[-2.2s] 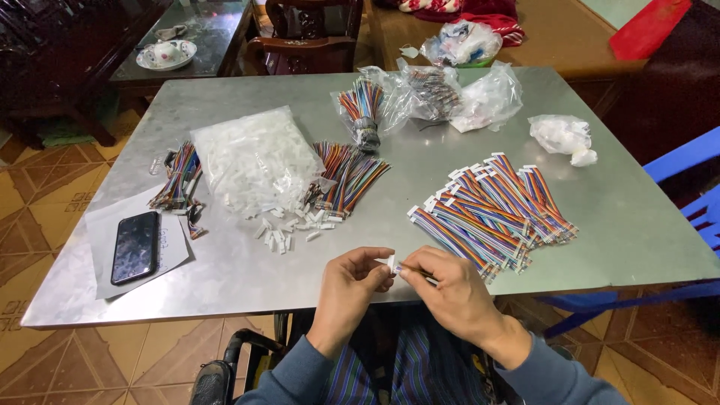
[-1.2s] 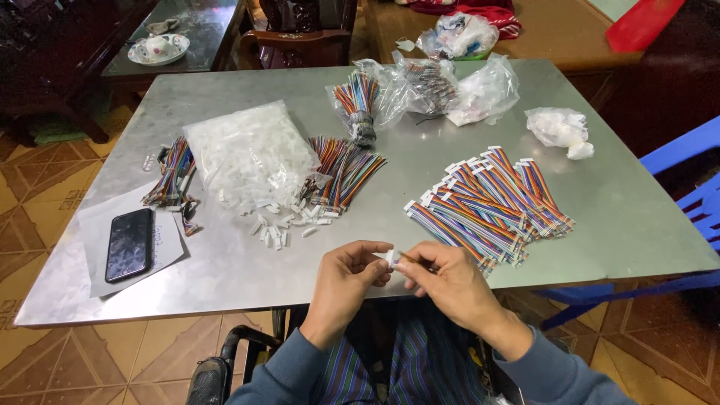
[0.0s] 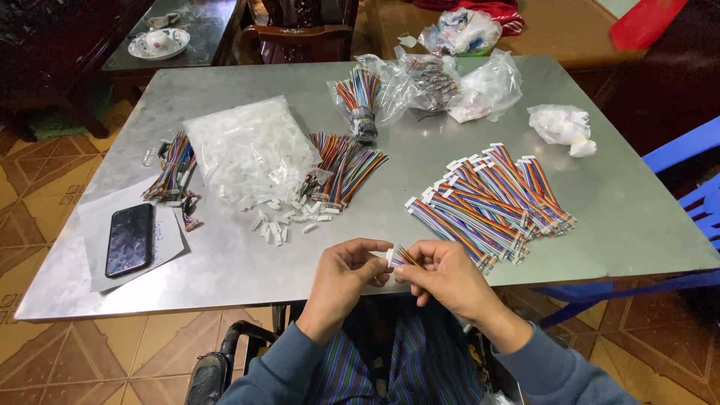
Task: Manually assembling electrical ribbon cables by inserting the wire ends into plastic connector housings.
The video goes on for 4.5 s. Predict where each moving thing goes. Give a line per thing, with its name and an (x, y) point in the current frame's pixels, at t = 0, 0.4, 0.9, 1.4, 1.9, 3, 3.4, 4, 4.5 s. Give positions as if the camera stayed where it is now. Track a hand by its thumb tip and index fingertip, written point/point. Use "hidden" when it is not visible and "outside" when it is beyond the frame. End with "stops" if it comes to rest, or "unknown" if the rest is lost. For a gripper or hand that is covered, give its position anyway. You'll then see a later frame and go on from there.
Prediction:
rainbow ribbon cable: (407, 260) (408, 258) (406, 269) (414, 291) (419, 295) (417, 268) (392, 254) (397, 278) (408, 297)
white plastic connector housing: (390, 256) (391, 257) (389, 253) (387, 256) (387, 257) (415, 213) (380, 191) (389, 216) (385, 242)
left hand: (387, 263)/(389, 248) (385, 264)/(389, 249) (386, 251)/(387, 266) (381, 253)/(378, 274) (382, 253)/(379, 274) (428, 308)/(418, 290) (403, 285)/(394, 302) (408, 320)/(393, 328) (391, 287)/(369, 253)
right hand: (393, 273)/(396, 273) (397, 265)/(396, 269) (390, 263)/(387, 272) (388, 264)/(393, 277) (388, 264)/(396, 273) (413, 226)/(411, 236) (391, 278)/(396, 285) (403, 256)/(404, 256) (399, 259)/(406, 265)

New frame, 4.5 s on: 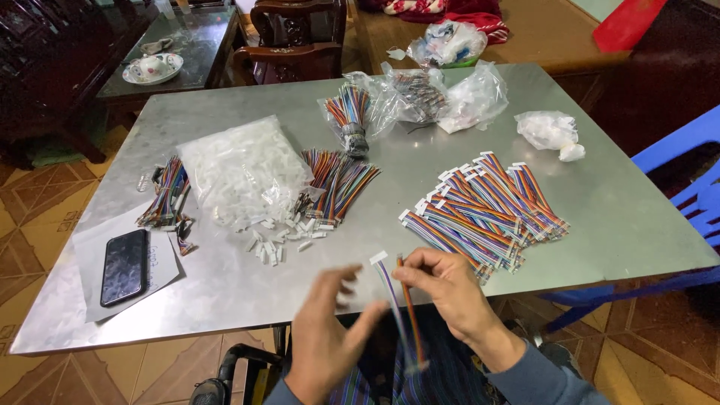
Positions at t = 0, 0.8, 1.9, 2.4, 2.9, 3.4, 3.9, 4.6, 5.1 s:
rainbow ribbon cable: (404, 313) (422, 323) (423, 332) (433, 332) (408, 295) (407, 297) (398, 293) (389, 284) (406, 307)
white plastic connector housing: (378, 258) (369, 301) (381, 281) (388, 279) (386, 277) (386, 277) (390, 277) (382, 271) (376, 267)
left hand: (386, 304)/(362, 270) (374, 288)/(376, 287) (375, 278)/(378, 272) (387, 285)/(386, 272) (385, 281)/(385, 269) (385, 279)/(385, 270) (390, 282)/(390, 275) (377, 269)/(379, 282) (371, 264)/(368, 281)
right hand: (393, 274)/(400, 280) (392, 279)/(394, 286) (391, 283)/(391, 291) (398, 284)/(401, 292) (395, 280)/(390, 286) (394, 278)/(391, 289) (395, 279)/(395, 289) (385, 287)/(383, 294) (385, 285)/(387, 294)

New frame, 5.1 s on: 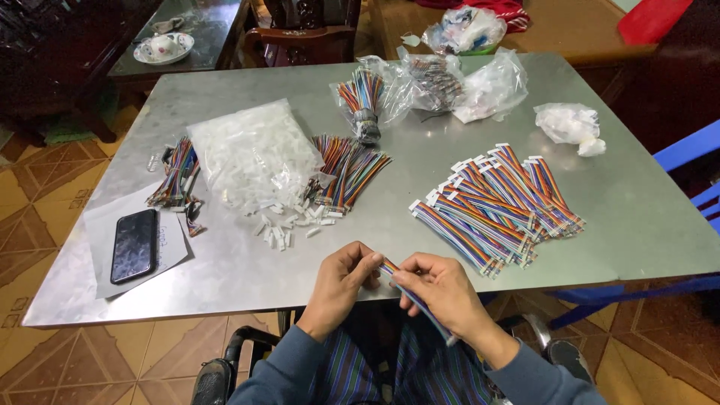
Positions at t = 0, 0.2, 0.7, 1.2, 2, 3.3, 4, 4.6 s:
rainbow ribbon cable: hidden hidden hidden hidden hidden hidden (396, 192) (399, 234)
left hand: (380, 254)/(376, 270) (379, 252)/(387, 257) (386, 267)/(388, 251) (386, 267)/(388, 251) (379, 250)/(376, 246) (351, 238)/(348, 228) (378, 254)/(365, 220) (402, 279)/(397, 279)
right hand: (394, 276)/(395, 284) (397, 269)/(393, 282) (392, 278)/(394, 288) (394, 275)/(396, 288) (395, 269)/(396, 273) (407, 224)/(406, 215) (406, 211)/(401, 206) (401, 264)/(402, 270)

